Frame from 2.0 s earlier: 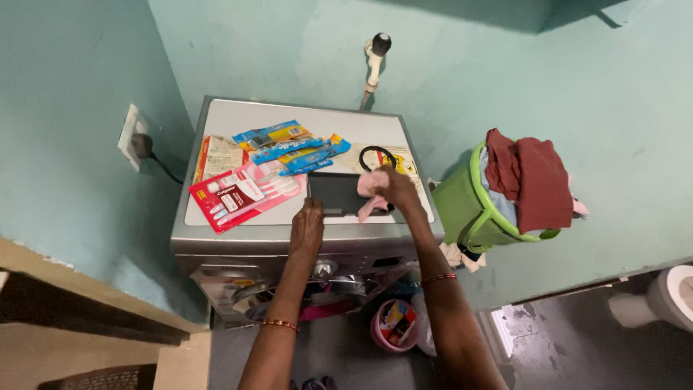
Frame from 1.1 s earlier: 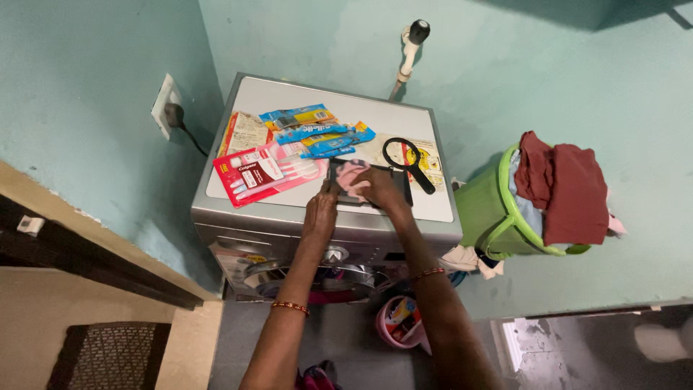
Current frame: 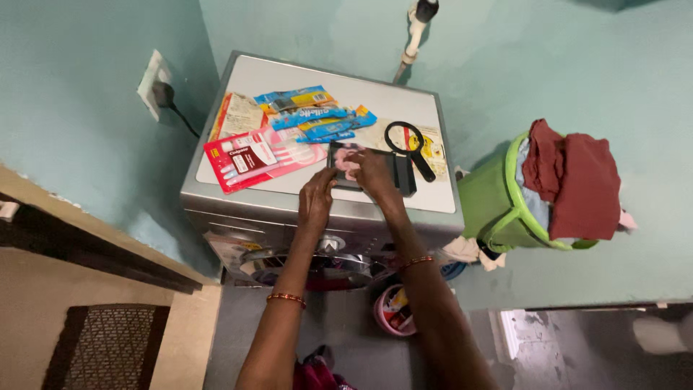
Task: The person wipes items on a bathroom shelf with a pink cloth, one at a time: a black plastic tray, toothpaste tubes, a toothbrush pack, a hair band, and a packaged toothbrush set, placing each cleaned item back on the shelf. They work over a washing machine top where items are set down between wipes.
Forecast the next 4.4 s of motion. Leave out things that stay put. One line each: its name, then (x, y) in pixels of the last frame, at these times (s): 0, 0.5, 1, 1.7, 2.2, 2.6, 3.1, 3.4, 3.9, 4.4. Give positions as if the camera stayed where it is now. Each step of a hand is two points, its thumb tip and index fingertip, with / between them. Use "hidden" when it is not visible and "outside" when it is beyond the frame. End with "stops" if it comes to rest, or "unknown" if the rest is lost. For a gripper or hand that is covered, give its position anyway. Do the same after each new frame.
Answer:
pink cloth: (346, 163) (360, 159) (355, 179) (360, 178) (370, 174) (363, 169) (358, 163) (373, 167) (360, 167) (419, 149)
black plastic tray: (372, 170) (382, 172) (388, 181) (394, 180) (399, 183) (395, 176) (386, 168) (385, 173) (385, 176) (394, 189)
left hand: (331, 179)/(335, 166) (357, 180)/(353, 176) (369, 197)/(363, 187) (373, 199)/(373, 194) (386, 202)/(379, 197) (368, 199)/(368, 184) (348, 187)/(355, 173) (354, 187)/(350, 181) (346, 196)/(353, 179) (373, 201)/(369, 196)
right hand: (347, 171)/(342, 155) (365, 166)/(364, 151) (377, 187)/(368, 178) (388, 194)/(378, 186) (398, 186)/(393, 174) (379, 175)/(376, 163) (358, 170)/(356, 157) (367, 162)/(364, 152) (357, 174)/(349, 161) (446, 155)/(438, 134)

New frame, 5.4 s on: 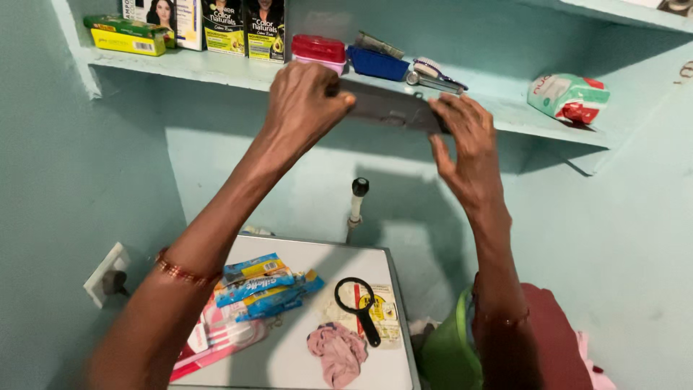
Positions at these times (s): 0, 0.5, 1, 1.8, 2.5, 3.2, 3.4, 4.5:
pink cloth: (339, 351) (339, 351) (339, 351) (339, 351) (320, 323) (271, 240) (252, 227) (273, 136)
black plastic tray: (390, 107) (397, 84) (395, 81) (394, 67) stops
blue and yellow Gillette razor pack: (251, 269) (251, 269) (251, 269) (251, 269) (209, 246) (210, 243) (175, 247) (245, 140)
left hand: (341, 94)/(325, 102) (383, 66)/(373, 68) (390, 56)/(374, 48) (282, 114)/(278, 111) (199, 254)/(193, 238) (192, 256)/(202, 259) (159, 234)/(189, 236) (212, 133)/(257, 132)
right hand: (436, 139)/(433, 101) (425, 98)/(428, 75) (425, 82)/(423, 71) (392, 99)/(399, 90) (283, 330)/(292, 302) (181, 269)/(213, 255) (146, 260)/(175, 249) (240, 137)/(244, 123)

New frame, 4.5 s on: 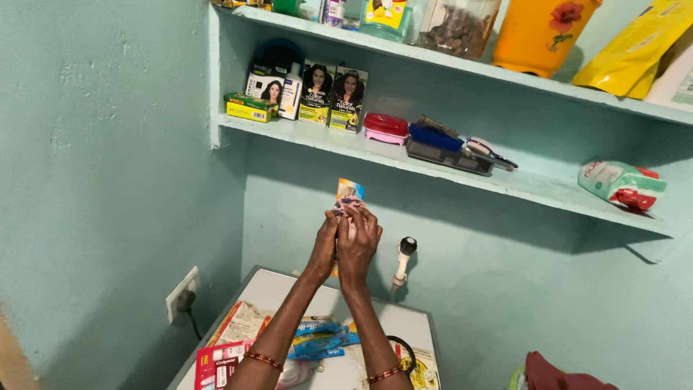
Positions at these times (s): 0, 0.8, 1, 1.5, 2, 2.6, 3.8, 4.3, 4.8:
pink cloth: (350, 211) (367, 223) (359, 229) (337, 182) (346, 181) (346, 232) (363, 217) (378, 203) (334, 194)
blue and yellow Gillette razor pack: (346, 220) (330, 207) (324, 211) (303, 190) (304, 190) (301, 187) (309, 206) (314, 203) (315, 198)
left hand: (328, 215)/(353, 214) (329, 193)/(337, 195) (329, 196)/(324, 186) (302, 173)/(328, 173) (310, 180)/(330, 177) (289, 169)/(315, 170) (318, 194)/(331, 187) (322, 185)/(337, 180) (302, 182)/(335, 181)
right hand: (345, 219)/(349, 209) (373, 204)/(372, 196) (361, 195)/(358, 191) (315, 186)/(324, 172) (332, 177)/(344, 166) (335, 220)/(342, 212) (337, 209)/(361, 189) (350, 197)/(370, 180) (309, 195)/(314, 178)

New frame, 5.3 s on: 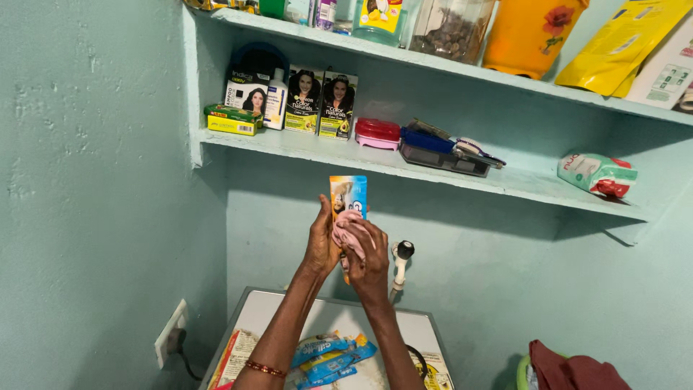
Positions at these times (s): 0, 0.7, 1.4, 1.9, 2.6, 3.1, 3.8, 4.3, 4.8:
pink cloth: (350, 232) (371, 252) (390, 259) (375, 217) (426, 233) (409, 242) (384, 199) (365, 207) (360, 233)
blue and yellow Gillette razor pack: (349, 220) (348, 222) (357, 223) (368, 239) (383, 225) (353, 218) (363, 230) (350, 217) (324, 208)
left hand: (319, 201)/(355, 204) (329, 205)/(344, 191) (360, 228)/(360, 220) (362, 253)/(368, 235) (328, 230)/(351, 211) (345, 209)/(359, 205) (356, 221)/(368, 209) (330, 202)/(361, 198) (308, 187)/(330, 177)
right hand: (346, 243)/(346, 224) (373, 245)/(381, 235) (384, 251)/(403, 239) (366, 232)/(376, 213) (420, 221)/(434, 211) (403, 237)/(417, 224) (375, 211)/(379, 194) (354, 223)/(362, 204) (356, 233)/(370, 217)

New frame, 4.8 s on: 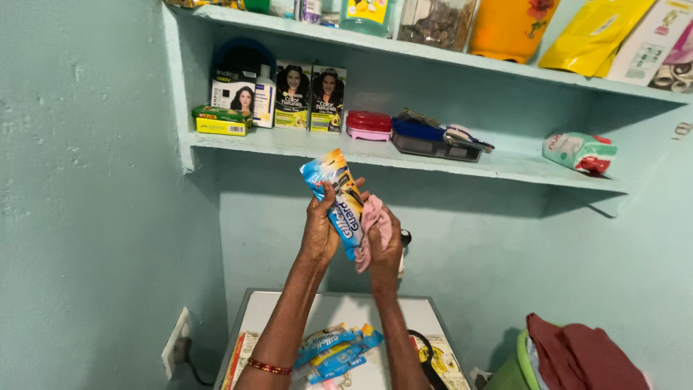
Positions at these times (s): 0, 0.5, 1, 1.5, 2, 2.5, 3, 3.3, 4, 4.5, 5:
pink cloth: (374, 225) (396, 246) (391, 197) (411, 195) (429, 215) (399, 210) (418, 200) (413, 222) (369, 203) (361, 224) (360, 326)
blue and yellow Gillette razor pack: (339, 204) (357, 214) (387, 205) (396, 202) (376, 192) (384, 208) (388, 227) (386, 224) (361, 216) (355, 202) (381, 176)
left hand: (324, 184)/(341, 173) (350, 188)/(350, 185) (370, 207)/(361, 200) (378, 205)/(377, 197) (383, 201)/(386, 198) (391, 219)/(377, 189) (396, 235)/(387, 203) (384, 221)/(367, 192) (344, 208)/(367, 196) (345, 194)/(357, 185) (380, 189)/(382, 176)
right hand: (371, 226)/(381, 209) (388, 242)/(399, 221) (385, 213)/(389, 195) (400, 207)/(408, 192) (430, 207)/(436, 196) (396, 222)/(400, 206) (418, 193)/(419, 180) (413, 212)/(405, 191) (368, 223)/(365, 203) (360, 243)/(352, 226) (487, 321)/(481, 291)

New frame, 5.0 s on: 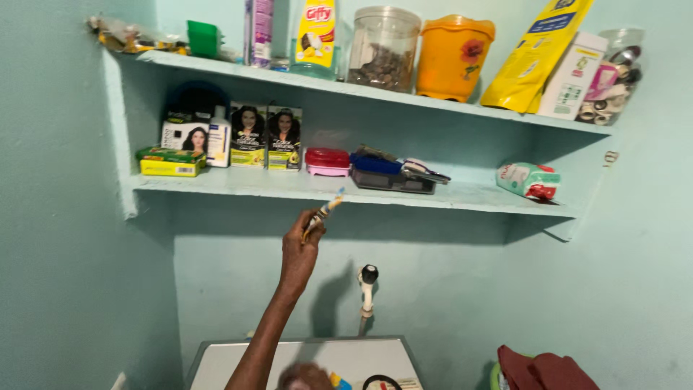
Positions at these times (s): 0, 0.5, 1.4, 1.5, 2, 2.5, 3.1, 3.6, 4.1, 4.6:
pink cloth: (303, 378) hidden hidden hidden hidden hidden outside outside outside outside
blue and yellow Gillette razor pack: (324, 213) (379, 233) (409, 163) (408, 168) (407, 173) (405, 178) stops
blue and yellow Gillette razor pack: outside outside outside outside outside outside outside outside outside (294, 340)
left hand: (321, 227)/(323, 214) (381, 232)/(404, 217) (391, 157)/(398, 157) (392, 165)/(397, 161) (410, 158)/(386, 180) (401, 158)/(381, 176) (328, 270)/(323, 274) outside outside (291, 343)/(292, 347)
right hand: (438, 361)/(431, 328) (431, 232)/(432, 219) (433, 158)/(430, 153) (430, 161)/(426, 158) (427, 154)/(425, 175) (435, 152)/(425, 165) (363, 317)/(356, 314) outside outside outside

